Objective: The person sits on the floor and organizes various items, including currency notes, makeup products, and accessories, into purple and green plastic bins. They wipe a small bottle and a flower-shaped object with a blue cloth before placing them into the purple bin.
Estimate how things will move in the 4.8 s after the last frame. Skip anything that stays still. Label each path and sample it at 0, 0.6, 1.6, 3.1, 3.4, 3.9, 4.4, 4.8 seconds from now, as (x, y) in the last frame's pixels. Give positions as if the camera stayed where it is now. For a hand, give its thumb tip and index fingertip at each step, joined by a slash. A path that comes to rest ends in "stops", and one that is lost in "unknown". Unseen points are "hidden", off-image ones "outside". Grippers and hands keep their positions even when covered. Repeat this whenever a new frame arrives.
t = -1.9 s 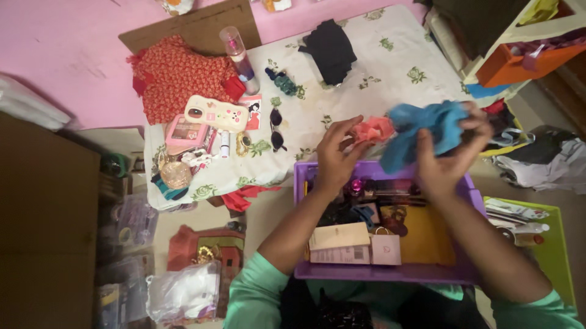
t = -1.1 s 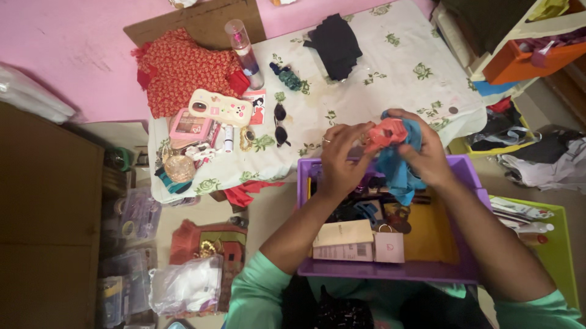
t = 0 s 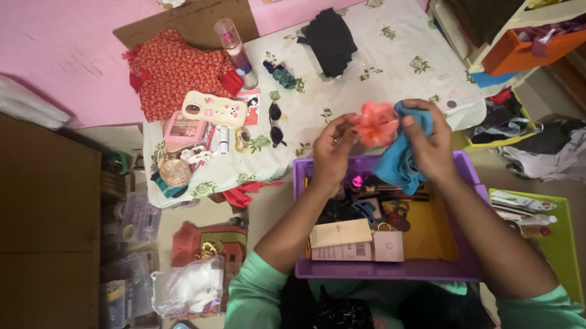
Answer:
coral flower-shaped hair clip: (376, 124) (369, 131) (364, 115) (347, 140) (351, 139) (389, 204) (391, 209) (391, 201)
blue cloth: (404, 154) (418, 138) (414, 138) (385, 151) (384, 153) (425, 121) (418, 124) (410, 134)
left hand: (353, 130)/(353, 116) (339, 135)/(354, 123) (347, 126)/(342, 113) (335, 128)/(351, 122) (336, 127)/(349, 121) (386, 210)/(382, 198) (390, 209)/(393, 200) (390, 195)/(397, 179)
right hand: (405, 120)/(410, 104) (422, 117)/(436, 98) (424, 117)/(436, 100) (386, 148)/(383, 131) (387, 154)/(381, 134) (441, 103)/(440, 86) (433, 106)/(432, 89) (423, 109)/(426, 97)

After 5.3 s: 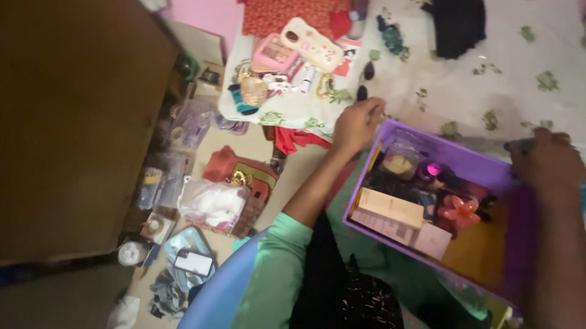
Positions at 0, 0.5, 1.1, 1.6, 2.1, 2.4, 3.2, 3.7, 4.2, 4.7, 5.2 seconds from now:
blue cloth: (518, 147) (513, 151) (532, 129) (494, 129) (536, 131) (520, 123) (480, 180) (483, 168) (482, 180) (500, 188) (483, 191)
white lipstick cap: (309, 75) (310, 78) (402, 76) (485, 128) (514, 116) (509, 118) (492, 105) (465, 114) (473, 124) (459, 97) (449, 83)
lipstick with black barrel and white base: (305, 88) (343, 91) (390, 96) (474, 144) (487, 136) (496, 131) (510, 126) (518, 115) (518, 133) (518, 129) (483, 154)
left hand: (381, 107)/(382, 103) (316, 98)/(314, 82) (389, 81)/(399, 69) (465, 112)/(487, 108) (485, 122)/(496, 107) (486, 131)/(494, 101) (476, 113)/(484, 104) (475, 122)/(461, 107) (494, 145)/(472, 124) (468, 99)/(458, 91) (435, 103)/(440, 74)
right hand: (512, 151)/(540, 141) (515, 150)/(529, 147) (538, 135)/(547, 131) (504, 128)/(500, 111) (533, 129)/(526, 111) (516, 132)/(513, 114) (479, 134)/(484, 125) (489, 134)/(500, 119) (497, 150)/(487, 136) (510, 145)/(516, 126) (474, 165)/(481, 148)

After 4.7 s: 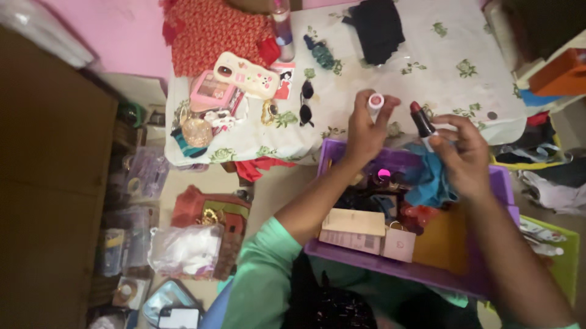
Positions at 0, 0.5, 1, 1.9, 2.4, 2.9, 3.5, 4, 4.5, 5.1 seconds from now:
blue cloth: (429, 181) (414, 186) (400, 190) (404, 189) (420, 187) (434, 176) (436, 176) (440, 175) (416, 171) (403, 168)
white lipstick cap: (375, 104) (369, 92) (372, 93) (371, 94) (366, 97) (358, 104) (367, 112) (369, 116) (372, 116) (365, 111)
lipstick with black barrel and white base: (425, 129) (400, 159) (386, 164) (391, 161) (403, 159) (370, 190) (370, 190) (374, 184) (427, 121) (404, 121)
left hand: (390, 104)/(380, 96) (365, 109)/(364, 83) (366, 109)/(368, 83) (366, 110)/(364, 82) (366, 111)/(370, 93) (355, 109)/(362, 99) (364, 117)/(372, 108) (373, 123)/(376, 119) (401, 128)/(386, 119) (400, 123)/(382, 107)
right hand: (431, 140)/(432, 123) (403, 163)/(405, 147) (385, 171)/(389, 153) (390, 166)/(395, 152) (402, 163)/(404, 152) (363, 198)/(347, 158) (362, 196)/(348, 149) (366, 187)/(356, 150) (449, 118)/(435, 123) (402, 133)/(414, 127)

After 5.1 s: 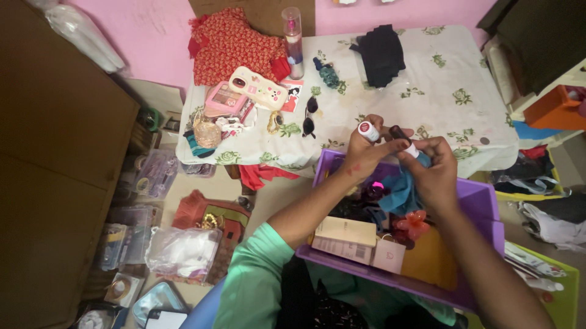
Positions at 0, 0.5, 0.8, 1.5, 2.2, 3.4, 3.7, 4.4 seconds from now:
blue cloth: (403, 187) (405, 178) (411, 179) (420, 175) (425, 177) (423, 172) (426, 172) (442, 181)
white lipstick cap: (368, 132) (372, 139) (369, 142) (391, 147) (389, 144) (379, 148) stops
lipstick with black barrel and white base: (405, 143) (409, 158) (412, 166) (412, 158) (413, 156) (400, 158) (394, 161) (389, 159)
left hand: (401, 144)/(384, 129) (396, 164)/(385, 141) (367, 152)/(384, 147) (377, 126)/(416, 144) (371, 125)/(416, 138) (365, 126)/(400, 137) (363, 128)/(394, 139) (367, 133)/(395, 146)
right hand: (403, 154)/(415, 149) (406, 165)/(421, 167) (409, 168)/(426, 172) (400, 162)/(419, 154) (404, 159)/(422, 152) (414, 153)/(428, 142) (416, 155)/(430, 138) (385, 181)/(381, 168)

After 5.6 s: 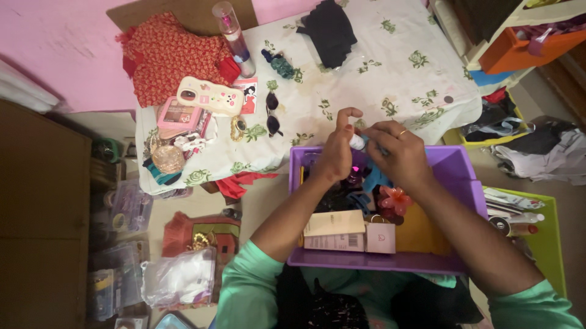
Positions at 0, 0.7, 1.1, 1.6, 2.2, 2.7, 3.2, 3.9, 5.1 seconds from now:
blue cloth: (375, 174) (377, 177) (376, 172) (388, 166) (385, 164) (373, 182) (370, 182) (405, 155) (389, 179)
white lipstick cap: (356, 142) (348, 127) (373, 118) (370, 114) (369, 117) (363, 115) (363, 118) (373, 121) (369, 127)
lipstick with black barrel and white base: hidden (358, 145) (367, 137) (364, 137) (362, 139) (357, 136) (354, 138) (368, 140) (365, 151)
left hand: (346, 125)/(358, 115) (326, 106)/(362, 132) (359, 115)/(381, 116) (358, 111)/(380, 120) (356, 111)/(376, 121) (353, 114)/(372, 122) (355, 117)/(369, 127) (371, 150)/(376, 101) (381, 176)/(381, 110)
right hand: (371, 142)/(364, 129) (378, 143)/(377, 136) (373, 144)/(375, 134) (382, 132)/(386, 125) (381, 132)/(384, 125) (363, 151)/(360, 141) (361, 149)/(357, 138) (415, 114)/(410, 111) (379, 155)/(377, 145)

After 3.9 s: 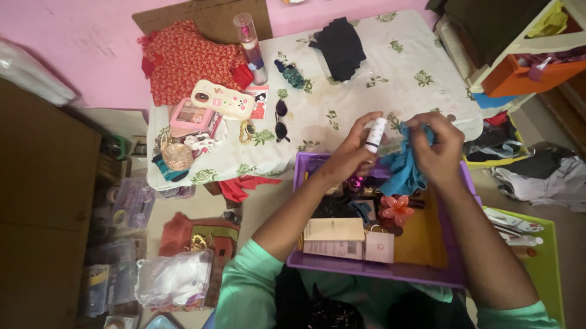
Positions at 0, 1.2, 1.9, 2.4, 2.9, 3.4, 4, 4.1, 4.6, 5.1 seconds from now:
blue cloth: (407, 164) (391, 186) (403, 166) (393, 182) (399, 175) (395, 177) (403, 154) (402, 159) (396, 176) (394, 177)
white lipstick cap: (376, 131) (373, 135) (381, 141) (373, 134) (376, 131) (376, 131) (383, 143) (381, 143) (383, 154) (383, 152)
lipstick with black barrel and white base: (371, 148) (368, 159) (379, 161) (374, 152) (378, 154) (374, 151) (382, 164) (381, 164) (381, 169) (380, 169)
left hand: (374, 158)/(380, 111) (383, 183)/(385, 120) (388, 172)/(389, 119) (379, 159)/(376, 115) (384, 164)/(376, 114) (379, 163)/(377, 115) (386, 174)/(382, 126) (385, 174)/(382, 126) (384, 176)/(384, 132) (382, 176)/(381, 135)
right hand: (417, 126)/(412, 123) (382, 163)/(381, 153) (396, 134)/(397, 129) (370, 157)/(380, 144) (387, 148)/(386, 138) (397, 160)/(381, 147) (409, 119)/(416, 110) (405, 127)/(404, 117) (381, 141)/(382, 131) (383, 136)/(384, 133)

